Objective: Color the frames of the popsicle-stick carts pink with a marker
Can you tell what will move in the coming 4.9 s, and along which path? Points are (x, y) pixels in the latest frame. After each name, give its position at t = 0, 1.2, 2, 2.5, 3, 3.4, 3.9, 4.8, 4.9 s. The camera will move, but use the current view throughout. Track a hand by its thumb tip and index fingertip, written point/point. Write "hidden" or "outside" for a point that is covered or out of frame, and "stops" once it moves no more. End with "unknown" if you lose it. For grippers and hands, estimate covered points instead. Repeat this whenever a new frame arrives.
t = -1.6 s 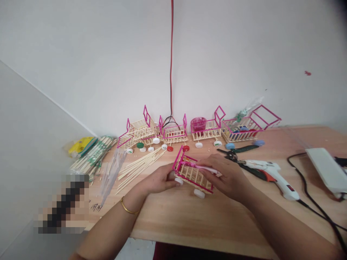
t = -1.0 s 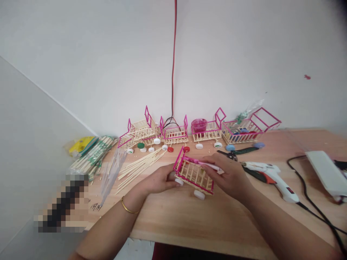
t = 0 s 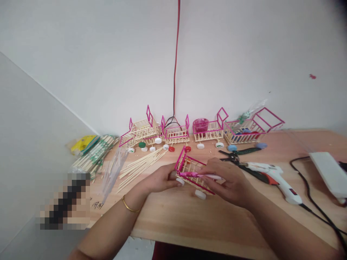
pink and white marker: (203, 176) (206, 174) (205, 173) (205, 175) (206, 174) (205, 173) (205, 175) (210, 180) (209, 181)
right hand: (203, 178)/(199, 175) (207, 178)/(200, 174) (208, 177)/(201, 173) (207, 179)/(200, 174) (207, 178)/(200, 173) (207, 177)/(200, 172) (206, 177)/(200, 174) (207, 182)/(202, 178) (206, 185)/(200, 179)

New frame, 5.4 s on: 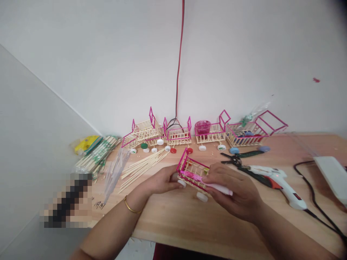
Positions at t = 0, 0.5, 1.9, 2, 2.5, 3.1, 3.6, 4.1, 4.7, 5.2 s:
pink and white marker: (211, 184) (211, 183) (211, 177) (210, 172) (213, 175) (208, 170) (214, 160) (214, 161) (215, 157) (216, 157)
left hand: (183, 188)/(188, 172) (183, 188)/(186, 174) (183, 188)/(189, 171) (184, 189)/(188, 172) (184, 189)/(187, 173) (184, 188)/(188, 172) (184, 189)/(188, 173) (184, 189)/(188, 172) (183, 191)/(188, 162) (184, 192)/(187, 165)
right hand: (209, 187)/(203, 182) (209, 187)/(202, 181) (208, 178)/(205, 176) (209, 174)/(205, 171) (211, 173)/(207, 174) (207, 170)/(202, 168) (215, 161)/(210, 157) (213, 161)/(212, 156) (217, 158)/(214, 157) (217, 159)/(213, 155)

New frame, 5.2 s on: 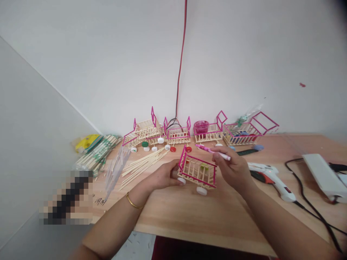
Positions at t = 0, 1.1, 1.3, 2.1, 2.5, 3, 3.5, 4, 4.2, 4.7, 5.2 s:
wooden stick cart with pink frame and white wheels: (197, 171) (197, 171) (197, 171) (190, 162) (189, 160) (187, 164) (190, 163) stops
pink and white marker: (214, 152) (217, 150) (216, 151) (218, 150) (217, 150) (219, 150) (234, 158) (240, 178) (233, 182) (232, 186) (230, 185)
left hand: (184, 187)/(187, 162) (185, 189)/(180, 151) (186, 188)/(182, 150) (183, 181)/(177, 150) (186, 184)/(171, 148) (190, 186)/(180, 158) (196, 182)/(183, 158) (194, 181)/(187, 161) (191, 180)/(186, 162) (189, 178)/(186, 163) (189, 178)/(186, 162)
right hand: (215, 154)/(211, 151) (216, 152)/(212, 149) (215, 152)/(211, 149) (216, 151)/(212, 147) (216, 152)/(212, 148) (217, 153)/(214, 147) (232, 159)/(230, 154) (235, 178)/(233, 176) (231, 179)/(228, 176) (227, 182)/(223, 180) (226, 182)/(221, 181)

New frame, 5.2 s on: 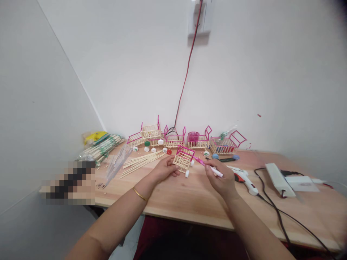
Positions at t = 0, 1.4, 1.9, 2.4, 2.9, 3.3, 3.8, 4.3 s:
pink and white marker: (209, 167) (211, 167) (201, 164) (196, 166) (197, 166) (197, 166) (195, 167) (194, 168)
left hand: (182, 167)/(180, 158) (184, 171)/(183, 164) stops
right hand: (207, 166)/(204, 165) (209, 166)/(207, 164) (198, 163)/(194, 162) (194, 166)/(190, 163) (195, 165)/(191, 163) (195, 165)/(191, 162) (193, 166)/(189, 164) (191, 167)/(189, 165)

